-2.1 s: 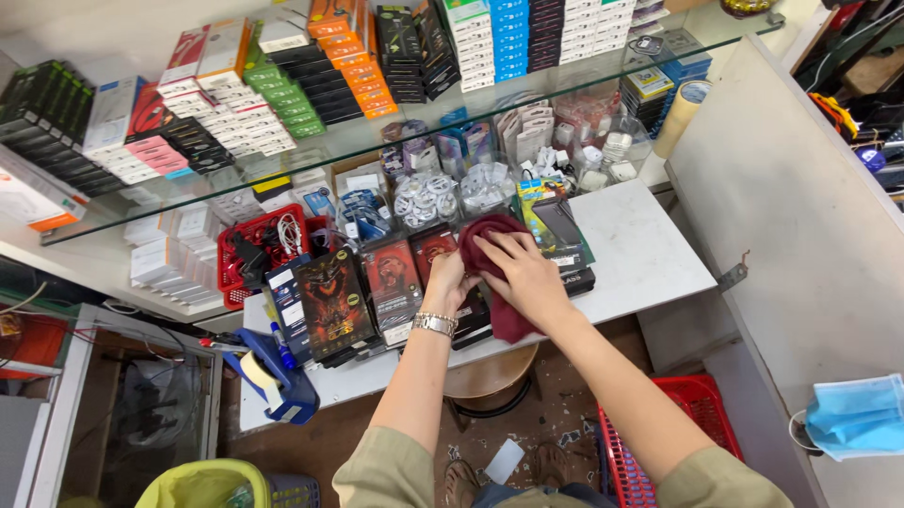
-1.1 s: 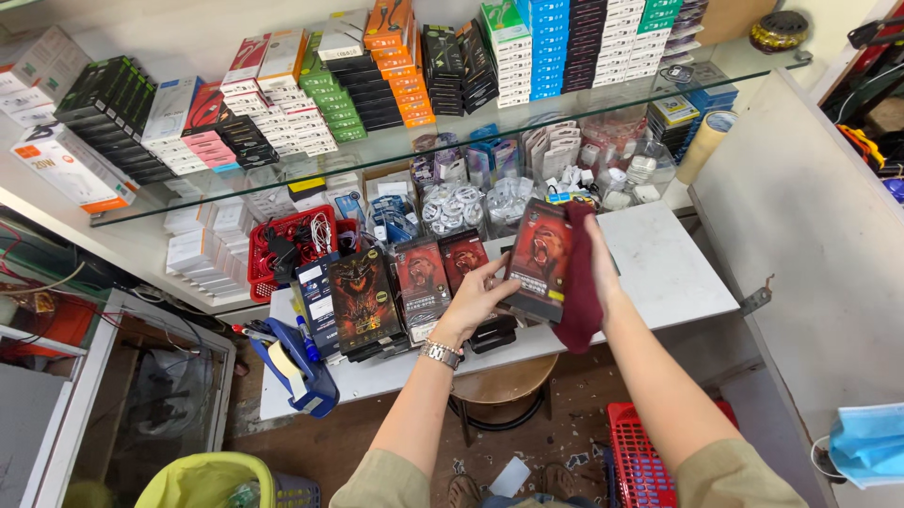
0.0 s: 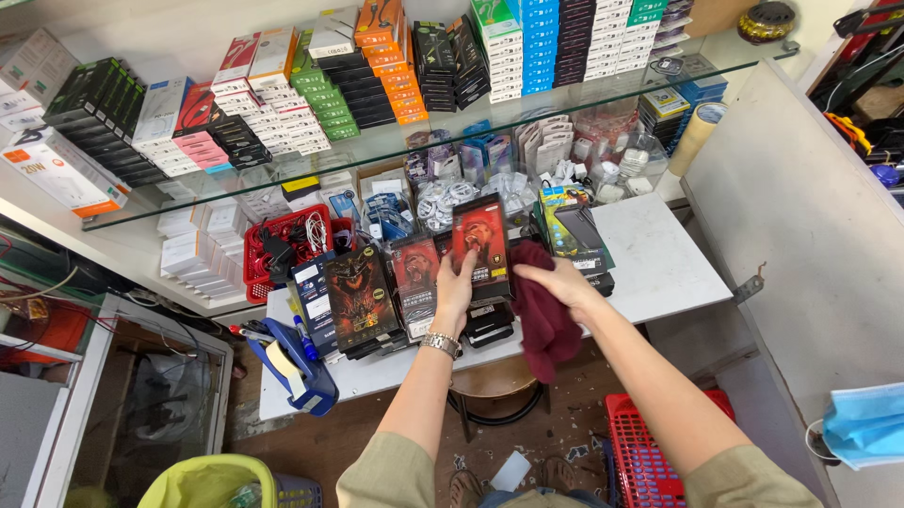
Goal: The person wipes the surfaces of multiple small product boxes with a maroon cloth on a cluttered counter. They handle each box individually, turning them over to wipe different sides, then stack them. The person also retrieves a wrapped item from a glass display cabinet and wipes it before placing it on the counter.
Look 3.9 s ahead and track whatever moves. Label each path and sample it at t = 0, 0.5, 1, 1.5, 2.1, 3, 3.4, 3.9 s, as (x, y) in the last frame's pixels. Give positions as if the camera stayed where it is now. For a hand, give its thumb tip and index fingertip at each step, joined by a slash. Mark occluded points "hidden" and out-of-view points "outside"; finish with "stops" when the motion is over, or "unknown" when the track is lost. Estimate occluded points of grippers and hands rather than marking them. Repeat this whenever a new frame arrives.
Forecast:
maroon cloth: (542, 310) (609, 289) (626, 291) (644, 286) (617, 296) (617, 295) (529, 298) (528, 293)
red and black screen protector box: (480, 248) (470, 267) stops
red and black screen protector box: hidden (529, 272) (528, 266) (520, 275) (526, 271) (523, 256) (492, 270) (489, 279)
left hand: (472, 255)/(462, 250) (468, 283)/(449, 243) (533, 272)/(515, 259) (513, 284)/(510, 294) (531, 282)/(529, 289) (538, 272)/(528, 276) (509, 287)/(508, 278) (475, 278)/(473, 273)
right hand: (524, 267)/(522, 270) (615, 228)/(607, 236) (626, 236)/(616, 248) (641, 238)/(631, 252) (612, 247)/(604, 259) (617, 253)/(603, 265) (510, 258)/(518, 234) (528, 228)/(502, 237)

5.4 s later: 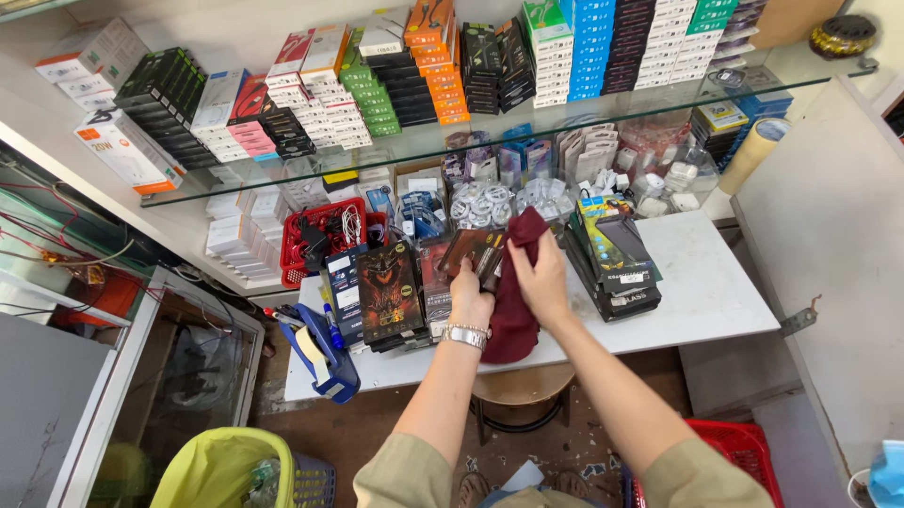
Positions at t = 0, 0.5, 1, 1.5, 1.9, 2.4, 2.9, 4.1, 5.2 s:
maroon cloth: (514, 289) (576, 307) (670, 300) (655, 297) (673, 285) (634, 304) (672, 355) (712, 316) (682, 304)
yellow, blue and grey product box: (616, 243) (616, 243) (616, 243) (602, 236) (614, 238) (606, 287) (653, 287) (565, 265) (555, 266)
green and orange charger box: hidden hidden hidden hidden hidden (596, 243) (596, 243) (596, 243) (617, 250)
left hand: (464, 259)/(473, 253) (474, 259)/(451, 255) (566, 251)/(557, 239) (598, 266)/(599, 273) (597, 255)/(602, 264) (591, 308)/(595, 308) (621, 301)/(624, 303) (555, 269)/(536, 268) (596, 263)/(590, 266)
right hand: (509, 248)/(517, 231) (578, 250)/(579, 245) (681, 243)/(677, 245) (638, 257)/(649, 255) (703, 231)/(708, 229) (618, 250)/(636, 230) (692, 281)/(658, 277) (724, 266)/(714, 280) (675, 263)/(669, 268)

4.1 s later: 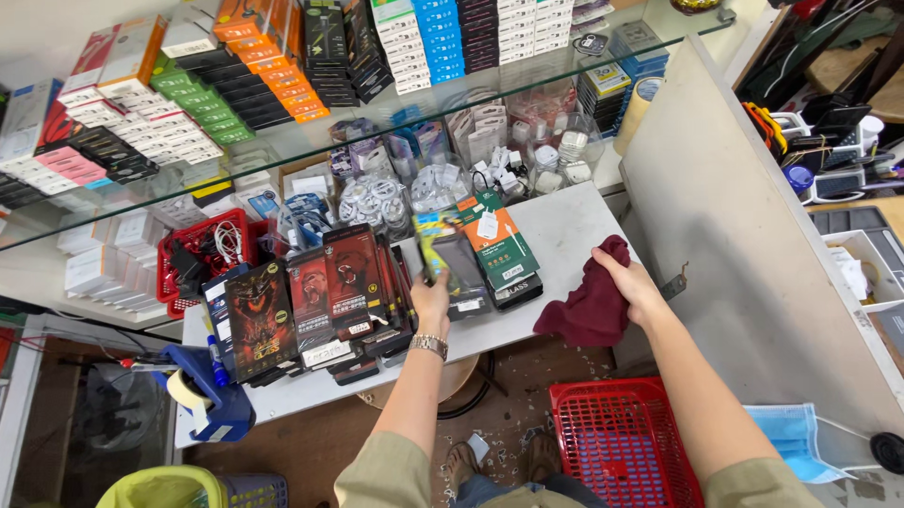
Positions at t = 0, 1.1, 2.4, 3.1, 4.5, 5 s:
maroon cloth: (590, 302) (562, 293) (591, 289) (588, 280) (612, 357) (609, 320)
green and orange charger box: (496, 244) (499, 243) (510, 245) (512, 258) (537, 270) (447, 270)
left hand: (445, 269)/(431, 268) (489, 255)/(486, 257) (482, 244)/(506, 248) (495, 253)/(503, 255) (538, 275)/(519, 248) (442, 270)/(423, 262)
right hand: (595, 251)/(592, 264) (550, 253)/(551, 256) (616, 229)/(599, 225) (558, 231)/(558, 224) (602, 258)/(574, 281) (614, 261)/(600, 285)

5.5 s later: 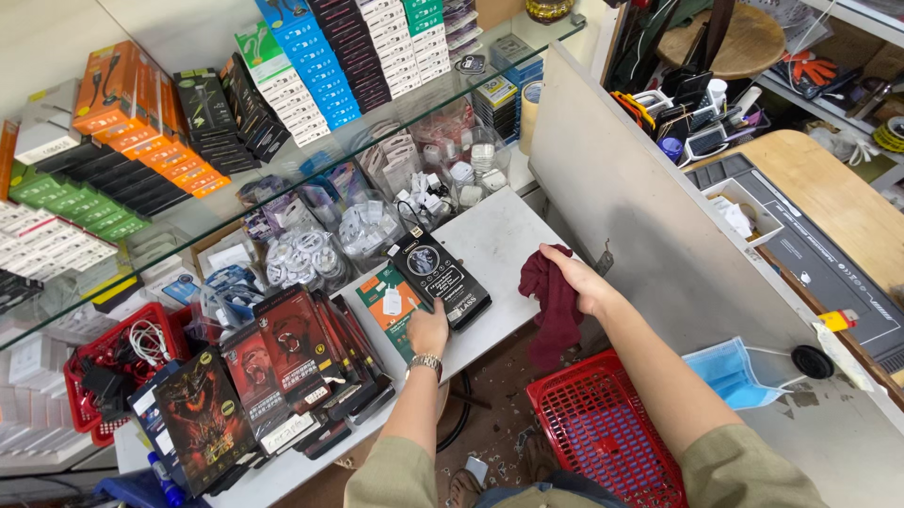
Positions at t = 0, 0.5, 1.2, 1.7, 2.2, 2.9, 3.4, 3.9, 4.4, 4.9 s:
maroon cloth: (552, 303) (543, 316) (509, 329) (545, 303) (575, 312) (540, 281) (528, 320) (520, 322) (513, 323) (469, 273)
black tempered glass box: (436, 275) (438, 272) (446, 271) (461, 273) (481, 271) (460, 266) (419, 252) (414, 249) (416, 262) (423, 248)
left hand: (438, 299)/(429, 319) (449, 301)/(448, 310) (446, 302)/(443, 304) (464, 286)/(459, 279) (454, 273)/(466, 271) (433, 259)/(447, 260) (404, 260)/(409, 255) (402, 267)/(390, 244) (398, 275)/(400, 266) (414, 270)/(409, 252)
right hand: (542, 247)/(536, 271) (532, 253)/(523, 280) (487, 285)/(487, 281) (502, 276)/(511, 258) (552, 261)/(569, 247) (489, 277)/(508, 241) (485, 298)/(488, 261) (484, 311)/(488, 266) (487, 292)/(491, 268) (466, 299)/(477, 277)

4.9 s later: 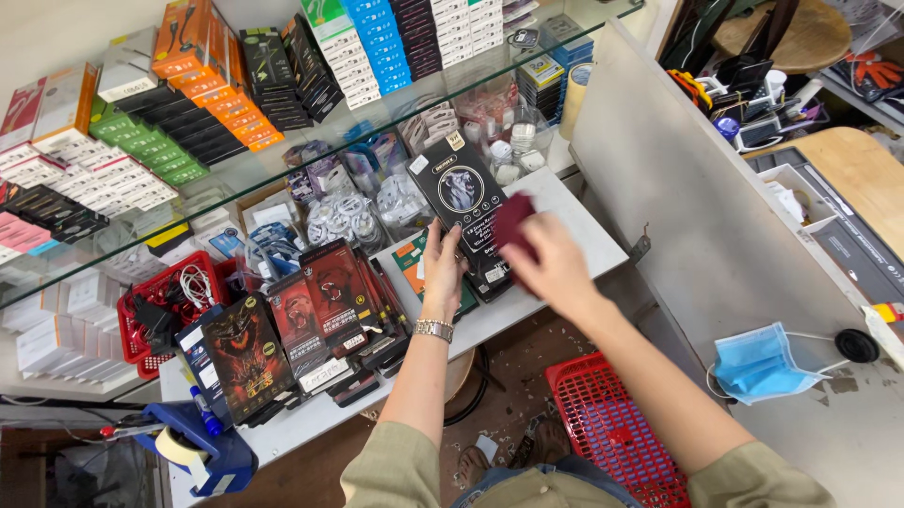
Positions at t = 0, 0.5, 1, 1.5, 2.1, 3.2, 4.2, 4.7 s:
maroon cloth: (514, 229) (590, 253) (496, 224) (579, 225) (562, 266) (601, 259) (547, 273) (565, 272)
black tempered glass box: (466, 209) (482, 212) (512, 251) (518, 254) (527, 254) (539, 200) stops
black tempered glass box: (457, 245) (457, 245) (457, 245) (457, 245) (457, 245) (479, 247) (489, 232) (500, 193)
left hand: (456, 229)/(451, 213) (457, 227)/(457, 208) (500, 255)/(493, 230) (502, 277)/(489, 247) (507, 246)/(513, 239) (508, 301)/(484, 260) (475, 245)/(479, 250) (487, 221)/(493, 214)
right hand: (509, 253)/(522, 234) (575, 213)/(588, 205) (505, 242)/(508, 222) (550, 183)/(552, 175) (558, 207)/(521, 219) (574, 245)/(592, 240) (533, 237)/(531, 232) (558, 234)/(555, 222)

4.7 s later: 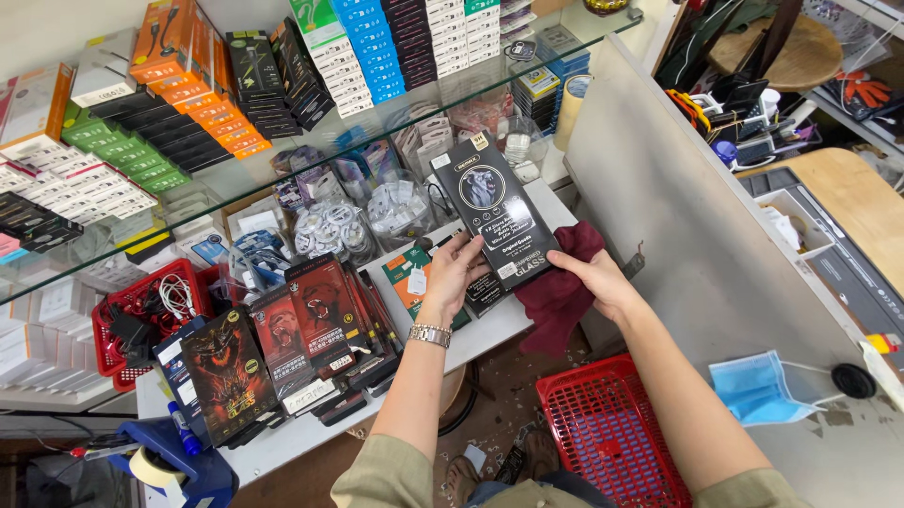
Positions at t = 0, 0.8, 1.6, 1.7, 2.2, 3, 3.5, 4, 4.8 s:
maroon cloth: (559, 294) (556, 248) (515, 254) (537, 235) (560, 295) (560, 289) (590, 283) (607, 281) (607, 306)
black tempered glass box: (493, 210) (485, 239) (511, 296) (508, 254) (508, 237) (537, 239) (540, 250) (583, 299) (505, 244)
left hand: (479, 239)/(485, 230) (481, 251)/(483, 257) (500, 264)/(505, 260) (510, 264)/(509, 266) (491, 247)/(495, 247) (518, 253)/(518, 255) (506, 249)/(509, 252) (541, 287)/(548, 290) (491, 255)/(490, 261)
right hand: (552, 254)/(549, 240) (519, 240)/(533, 221) (501, 249)/(514, 231) (510, 238)/(534, 221) (570, 277)/(574, 255) (538, 273)/(555, 258) (569, 260)/(579, 259) (604, 224)/(605, 235) (605, 267)/(598, 276)

